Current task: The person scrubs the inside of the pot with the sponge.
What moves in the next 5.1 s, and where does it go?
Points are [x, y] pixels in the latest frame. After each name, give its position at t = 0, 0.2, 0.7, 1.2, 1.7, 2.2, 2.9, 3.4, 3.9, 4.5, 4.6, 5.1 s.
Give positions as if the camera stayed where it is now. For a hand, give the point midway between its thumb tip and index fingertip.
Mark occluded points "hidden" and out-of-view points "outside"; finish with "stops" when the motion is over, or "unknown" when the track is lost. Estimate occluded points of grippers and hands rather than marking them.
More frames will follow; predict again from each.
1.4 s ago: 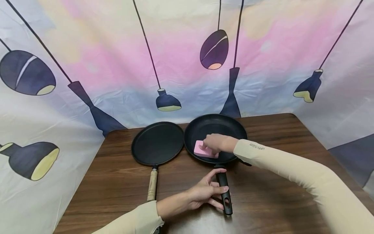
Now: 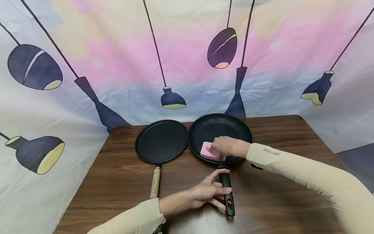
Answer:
pink sponge: [212, 151] [212, 149] [209, 131] [215, 151] [213, 142] [214, 133] [218, 153] [215, 136] [215, 135] [218, 142] [218, 134] [222, 137]
right hand: [209, 154] [208, 152] [206, 134] [212, 154] [210, 144] [211, 136] [216, 156] [212, 139] [212, 137] [216, 143] [215, 136] [219, 140]

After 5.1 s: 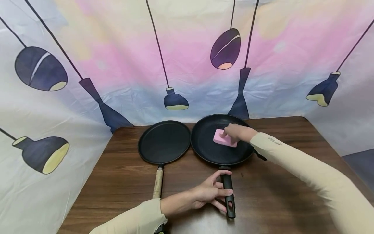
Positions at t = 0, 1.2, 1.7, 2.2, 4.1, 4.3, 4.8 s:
pink sponge: [225, 138] [229, 135] [229, 145] [230, 133] [224, 152] [217, 155] [209, 130]
right hand: [222, 141] [226, 137] [227, 145] [227, 135] [220, 155] [213, 155] [205, 133]

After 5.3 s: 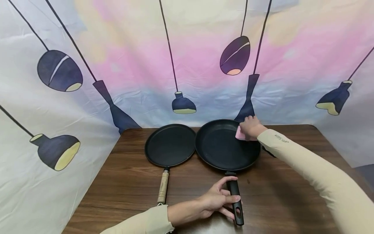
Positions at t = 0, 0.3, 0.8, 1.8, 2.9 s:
pink sponge: [243, 133] [255, 152] [217, 158] [243, 132] hidden
right hand: [240, 134] [245, 154] [212, 157] [241, 135] unknown

